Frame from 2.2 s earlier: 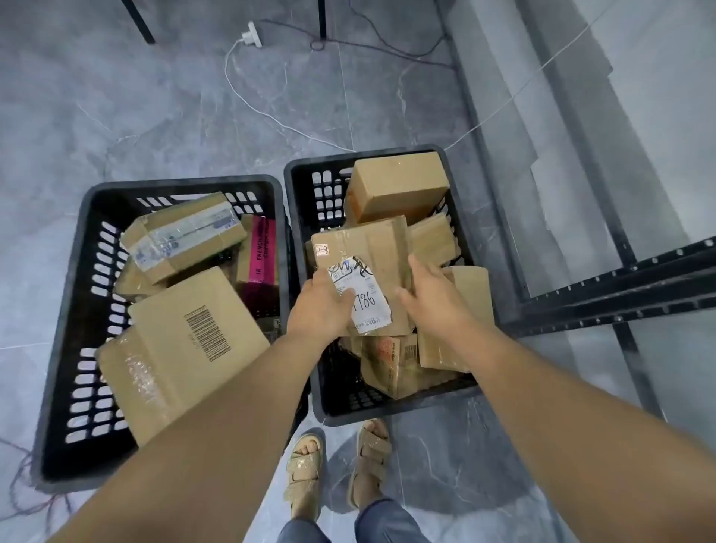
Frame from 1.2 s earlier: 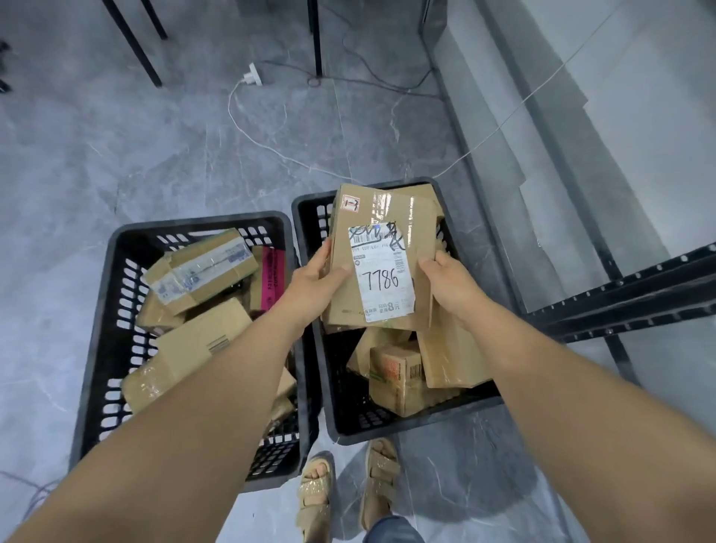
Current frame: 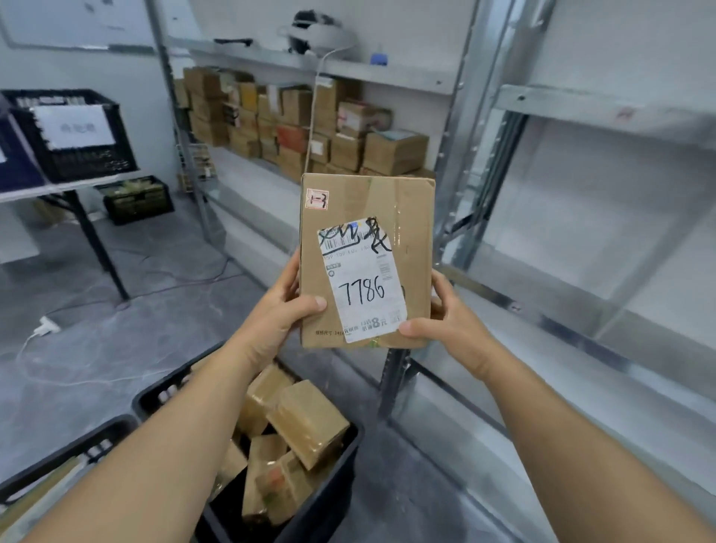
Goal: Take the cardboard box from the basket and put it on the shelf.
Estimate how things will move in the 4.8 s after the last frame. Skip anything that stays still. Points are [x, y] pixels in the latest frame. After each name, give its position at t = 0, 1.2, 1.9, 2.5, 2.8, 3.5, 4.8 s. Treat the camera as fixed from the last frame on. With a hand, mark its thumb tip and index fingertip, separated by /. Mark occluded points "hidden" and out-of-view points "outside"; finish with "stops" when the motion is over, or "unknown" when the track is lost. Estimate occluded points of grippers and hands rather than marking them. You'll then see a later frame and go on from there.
left hand: [327, 306]/[316, 251] outside unknown

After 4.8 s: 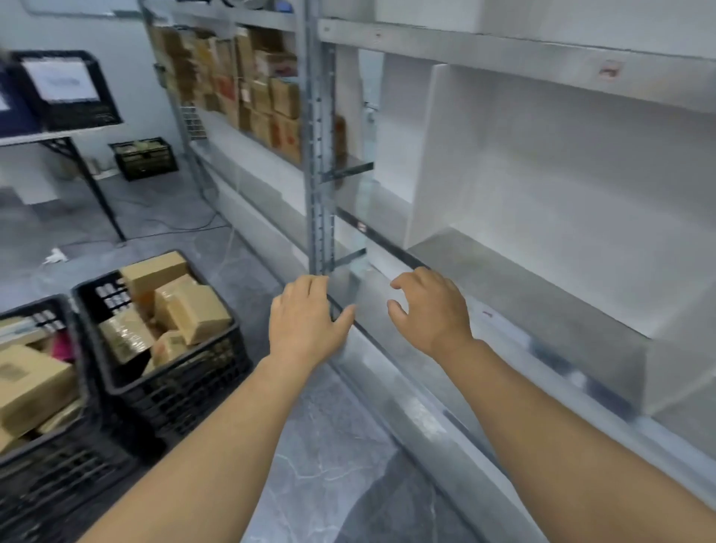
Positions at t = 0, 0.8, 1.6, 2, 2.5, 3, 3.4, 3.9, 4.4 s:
small cardboard box labeled 3753: [199, 311] [199, 311] [199, 311] [199, 311] [182, 313] [126, 252] [108, 215] [149, 196] [209, 181]
left hand: [352, 301]/[325, 275] [118, 305]/[89, 301] [168, 290]/[150, 292] [205, 296]/[175, 295] [176, 310]/[165, 308] [115, 249]/[88, 245] [96, 210]/[84, 208] [110, 194]/[118, 189] [180, 183]/[193, 175]
right hand: [394, 297]/[395, 281] [166, 273]/[171, 265] [197, 272]/[199, 268] [216, 295]/[222, 288] [191, 299]/[197, 298] [140, 239]/[147, 248] [132, 204]/[126, 208] [147, 196]/[158, 194] [199, 199]/[227, 175]

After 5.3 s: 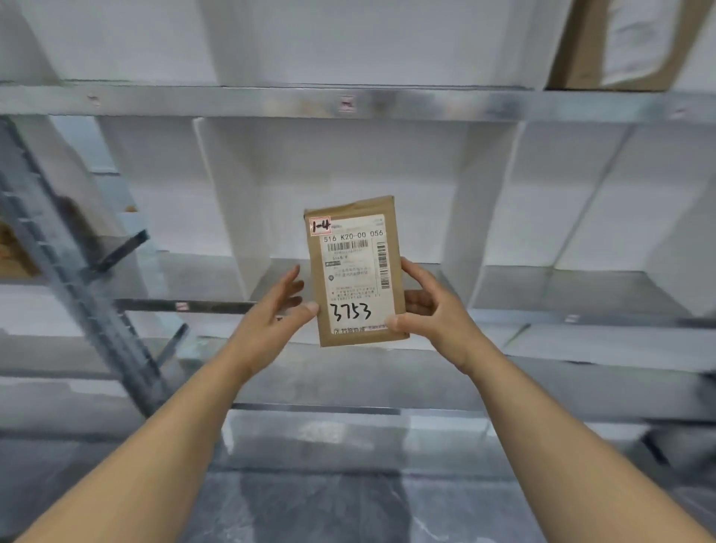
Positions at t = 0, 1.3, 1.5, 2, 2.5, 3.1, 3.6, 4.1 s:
small cardboard box labeled 3753: [356, 272] outside outside outside outside outside outside outside
left hand: [321, 301]/[299, 260] outside outside outside outside outside outside outside
right hand: [388, 325]/[393, 258] outside outside outside outside outside outside outside

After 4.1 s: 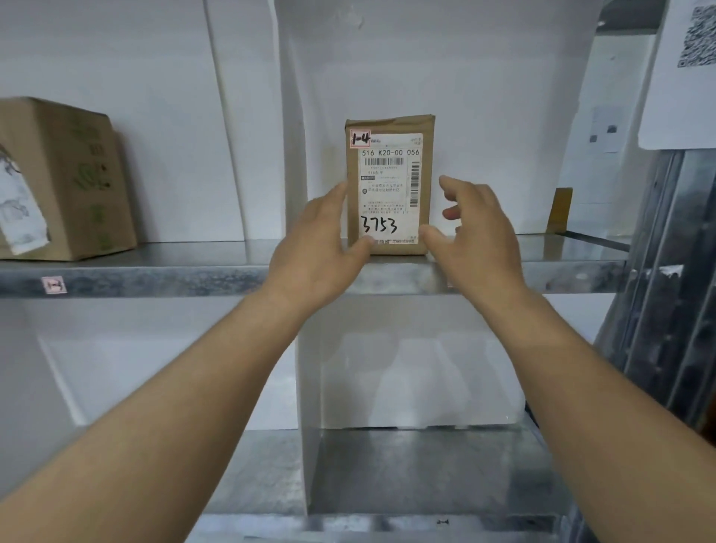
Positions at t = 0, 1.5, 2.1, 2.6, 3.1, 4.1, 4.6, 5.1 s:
right hand: [423, 223]/[440, 174] outside unknown

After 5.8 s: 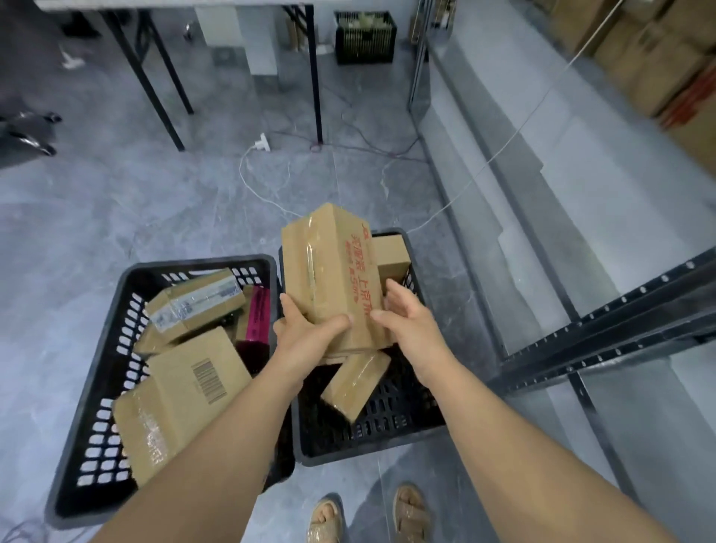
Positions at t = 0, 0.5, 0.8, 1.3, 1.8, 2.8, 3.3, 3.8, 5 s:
long taped cardboard box with red print: [333, 280] [382, 238] [410, 221] [603, 312] hidden hidden hidden hidden hidden
left hand: [354, 314]/[284, 288] [356, 275]/[312, 243] [443, 289]/[376, 220] [528, 374]/[529, 292] unknown
right hand: [371, 314]/[385, 279] [396, 287]/[410, 242] [401, 303]/[483, 225] [609, 461]/[643, 319] unknown

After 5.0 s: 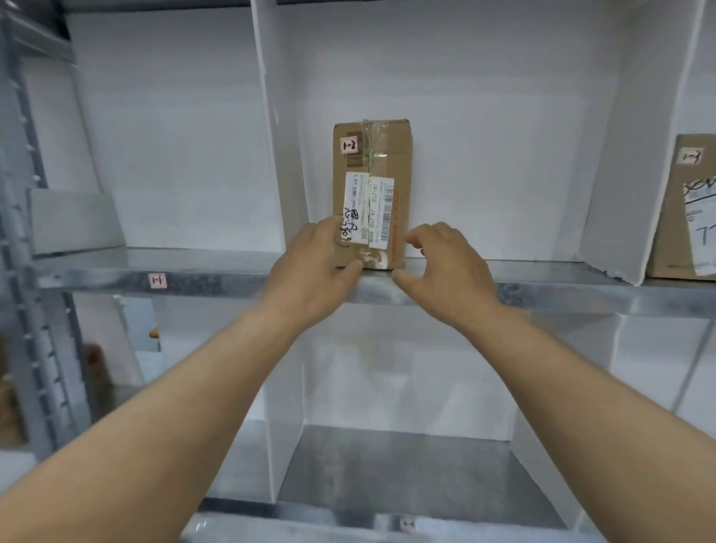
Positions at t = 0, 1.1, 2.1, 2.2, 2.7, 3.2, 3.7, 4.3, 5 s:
left hand: [358, 259]/[345, 212] outside unknown
right hand: [394, 268]/[402, 237] outside outside outside outside outside outside outside unknown

